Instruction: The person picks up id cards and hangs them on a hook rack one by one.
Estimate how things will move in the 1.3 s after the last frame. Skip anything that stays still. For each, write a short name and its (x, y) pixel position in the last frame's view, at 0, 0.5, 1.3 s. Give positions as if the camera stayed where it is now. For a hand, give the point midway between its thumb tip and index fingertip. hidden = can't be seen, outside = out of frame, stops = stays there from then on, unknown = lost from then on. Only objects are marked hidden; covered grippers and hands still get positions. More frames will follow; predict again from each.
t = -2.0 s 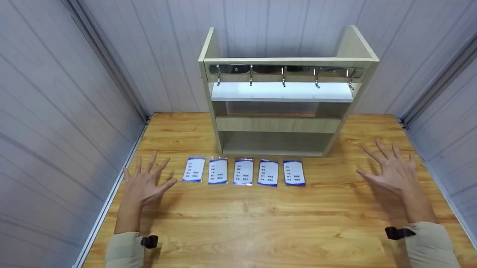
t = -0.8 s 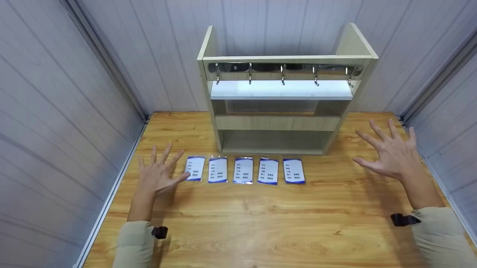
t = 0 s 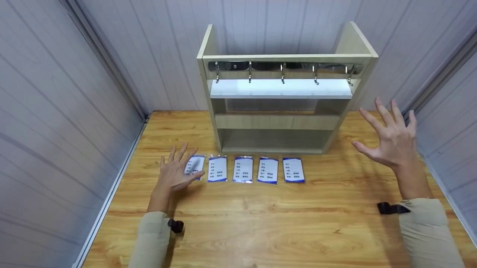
right hand: (353, 123) (361, 107) (370, 80)

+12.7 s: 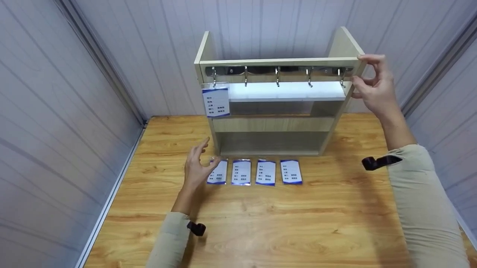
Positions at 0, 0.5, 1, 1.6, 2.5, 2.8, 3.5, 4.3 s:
left hand: (212, 147) (216, 148) (218, 155) (219, 160) stops

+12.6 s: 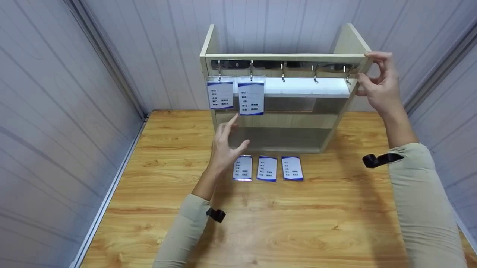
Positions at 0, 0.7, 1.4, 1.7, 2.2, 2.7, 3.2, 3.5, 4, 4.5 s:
left hand: (241, 126) (246, 139) (248, 152) (248, 155) (246, 159) (246, 159) (245, 160) stops

